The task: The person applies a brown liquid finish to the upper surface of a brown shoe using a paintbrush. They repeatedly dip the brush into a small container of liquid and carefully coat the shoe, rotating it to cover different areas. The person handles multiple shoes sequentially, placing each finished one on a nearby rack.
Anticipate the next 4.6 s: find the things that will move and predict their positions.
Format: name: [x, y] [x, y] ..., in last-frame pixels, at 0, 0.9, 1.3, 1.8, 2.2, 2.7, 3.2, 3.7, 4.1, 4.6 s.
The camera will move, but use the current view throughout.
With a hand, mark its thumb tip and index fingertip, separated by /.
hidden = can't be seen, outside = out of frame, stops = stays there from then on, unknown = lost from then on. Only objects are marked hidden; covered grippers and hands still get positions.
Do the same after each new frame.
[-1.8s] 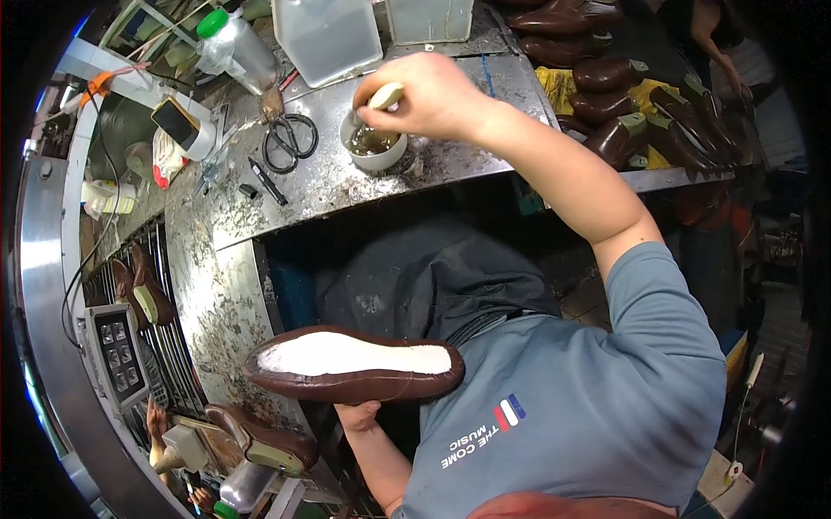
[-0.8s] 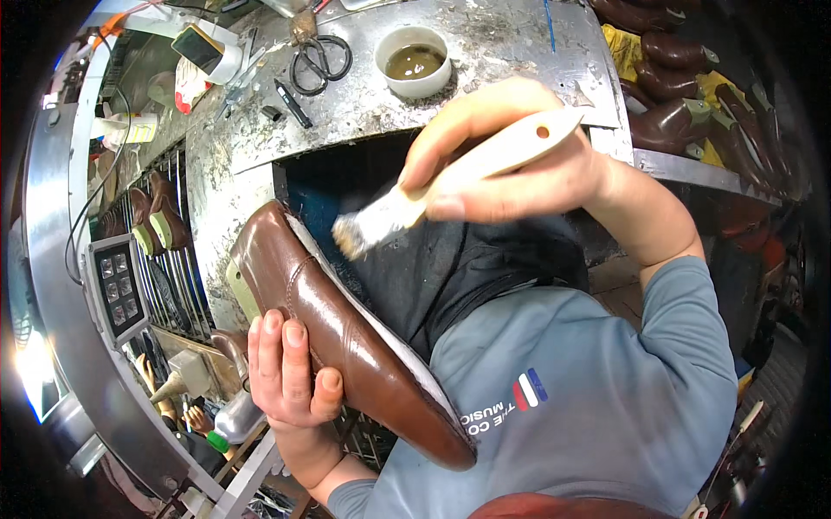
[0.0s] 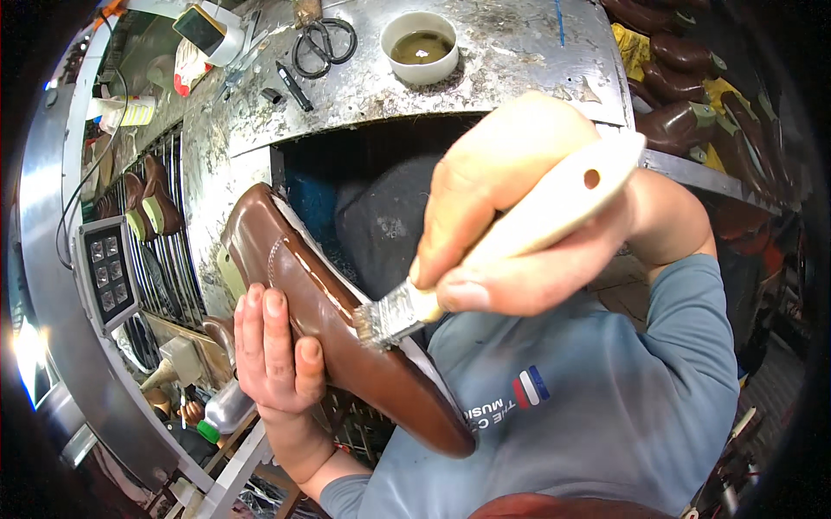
paintbrush with cream handle: [500, 244] [539, 334] [478, 341] [436, 226] [434, 250] [478, 299] [444, 31] [445, 35] [431, 223] [487, 296]
brown leather shoe on a last: [340, 322] [336, 310] [320, 294] [330, 301] [342, 320] [348, 315] [357, 314] [353, 310] [351, 314] [348, 316]
left hand: [306, 343]/[286, 311] [319, 289]/[254, 254] [386, 336]/[342, 281] [388, 392]/[369, 316] [333, 380]/[353, 297] [302, 351]/[333, 284] [296, 330]/[326, 286] [282, 328]/[315, 280] stops
right hand: [458, 293]/[438, 270] [489, 375]/[458, 345] [412, 392]/[359, 340] [344, 266]/[305, 246] [375, 278]/[360, 261] [434, 332]/[428, 319] [435, 40]/[431, 26] [436, 39]/[433, 27] [394, 272]/[383, 250] [423, 335]/[425, 324]

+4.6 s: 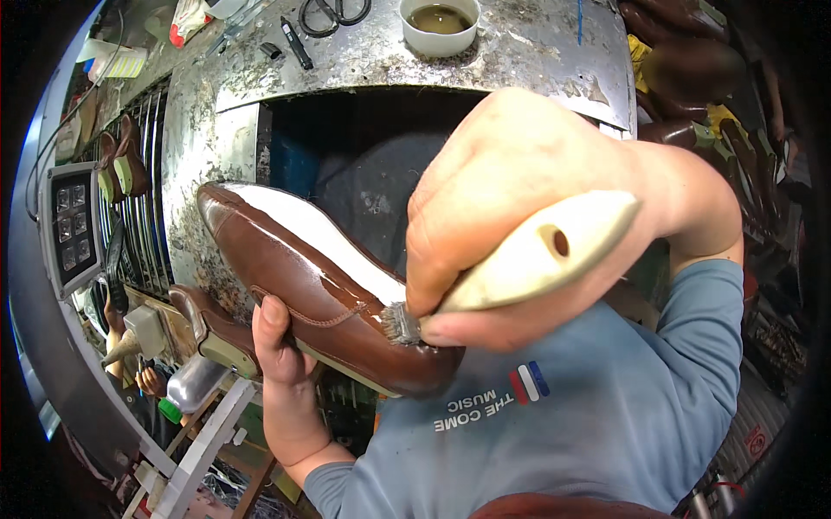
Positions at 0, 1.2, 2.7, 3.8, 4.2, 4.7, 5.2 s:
paintbrush with cream handle: [513, 272] [411, 245] [528, 77] [611, 28] [664, 52] hidden [523, 23]
brown leather shoe on a last: [327, 292] [343, 360] [200, 211] [137, 142] [135, 151] stops
brown leather shoe on a last: hidden hidden hidden hidden hidden [766, 102] [433, 239]
left hand: [256, 304]/[295, 255] [336, 215]/[386, 178] [195, 218]/[195, 210] [137, 158]/[114, 172] [173, 185]/[157, 178] [304, 206]/[278, 162] [402, 351]/[459, 189]
right hand: [434, 314]/[438, 301] [380, 339]/[359, 318] [563, 84]/[521, 64] [593, 24]/[580, 4] [664, 63]/[662, 44] unknown

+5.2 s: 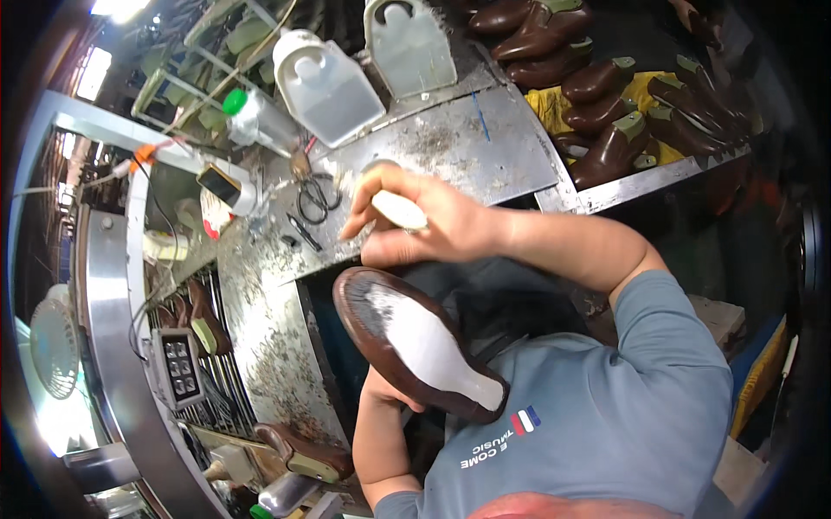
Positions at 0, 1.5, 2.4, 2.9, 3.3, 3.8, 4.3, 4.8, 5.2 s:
paintbrush with cream handle: [392, 208] [407, 236] [427, 326] [458, 364] [432, 367] [384, 358] [383, 325] [401, 342] [427, 361]
brown leather shoe on a last: [418, 344] [373, 401] [360, 394] [357, 392] [362, 395] [351, 390] [363, 386] [373, 396] [378, 398]
left hand: [417, 417]/[429, 306] [362, 406]/[333, 407] [350, 411]/[345, 402] [332, 389]/[310, 373] [341, 379]/[302, 365] [407, 406]/[365, 362] [406, 437]/[376, 375] [348, 420]/[363, 372] [335, 415]/[359, 377]
right hand: [370, 251]/[362, 216] [396, 259]/[382, 241] [407, 362]/[396, 352] [429, 394]/[416, 379] [418, 399]/[399, 381] [366, 382]/[342, 365] [356, 351]/[340, 342] [381, 364]/[370, 358] [409, 388]/[400, 379]

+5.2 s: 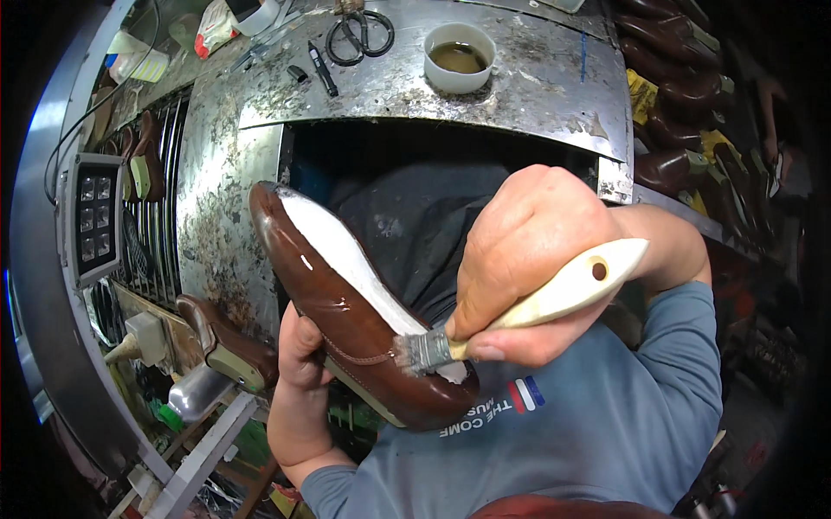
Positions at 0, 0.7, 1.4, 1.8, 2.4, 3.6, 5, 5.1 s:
paintbrush with cream handle: [522, 309] [481, 48] [492, 201] [522, 260] [551, 294] [437, 209] [515, 98] [509, 93]
brown leather shoe on a last: [360, 311] [360, 306] [359, 306] [349, 307] [368, 304] [409, 320] [159, 176] [160, 175]
left hand: [300, 326]/[335, 272] [274, 303]/[319, 268] [265, 303]/[317, 264] [258, 304]/[306, 261] [338, 287]/[382, 250] [445, 281]/[505, 273] [154, 169]/[144, 174] [157, 169]/[140, 178]
right hand: [476, 341]/[464, 321] [468, 53]/[468, 41] [439, 251]/[437, 227] [451, 311]/[460, 291] [486, 354]/[475, 334] [410, 296]/[364, 275] [529, 105]/[518, 96] [519, 100]/[509, 93]

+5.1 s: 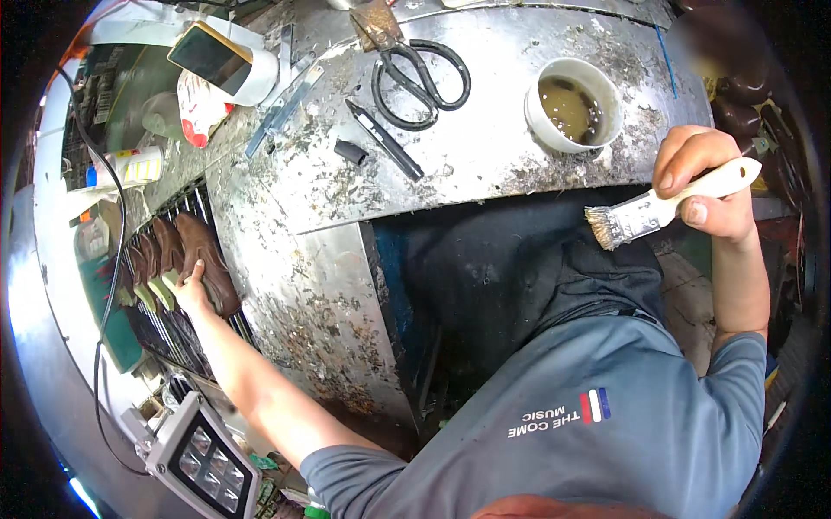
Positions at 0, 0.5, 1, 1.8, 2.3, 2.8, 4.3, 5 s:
paintbrush with cream handle: [671, 201] [720, 165] [736, 79] hidden [674, 112] [673, 63] [677, 392] [704, 455]
brown leather shoe on a last: [205, 266] [198, 277] [198, 286] stops
brown leather shoe on a last: hidden hidden hidden [717, 407] [505, 379] [505, 373] [554, 460] [532, 444]
left hand: [199, 262]/[183, 274] [209, 284]/[180, 291] [311, 323]/[272, 306] [657, 433]/[681, 312] [458, 370]/[500, 335] [517, 424]/[511, 337] [536, 490]/[559, 495] [493, 435]/[497, 451]
right hand: [689, 224]/[666, 192] [713, 186]/[695, 148] [736, 88]/[732, 69] unknown

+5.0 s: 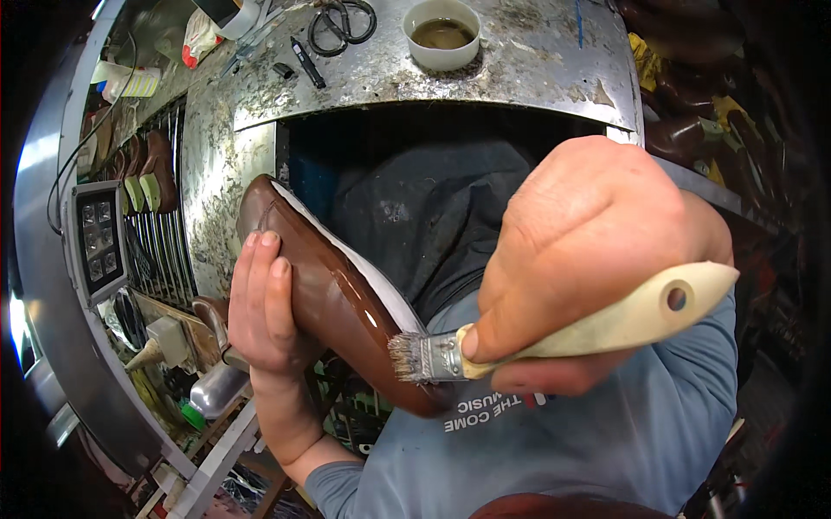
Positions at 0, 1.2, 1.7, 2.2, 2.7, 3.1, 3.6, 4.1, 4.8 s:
paintbrush with cream handle: [565, 331] [512, 265] [465, 250] [499, 292] [466, 19] [470, 10] [449, 187] [505, 274] [493, 276]
left hand: [305, 277]/[281, 257] [406, 368]/[378, 283] [335, 355]/[351, 254] [287, 316]/[335, 257] [279, 312]/[320, 271] [268, 303]/[311, 261] [271, 305]/[314, 259] [260, 294]/[310, 250] [350, 240]/[403, 201]
right hand: [499, 370]/[486, 333] [408, 312]/[359, 273] [403, 281]/[383, 263] [449, 329]/[440, 309] [457, 28]/[458, 15] [451, 18]/[453, 0] [399, 243]/[387, 213] [427, 329]/[428, 314] [384, 325]/[371, 300]

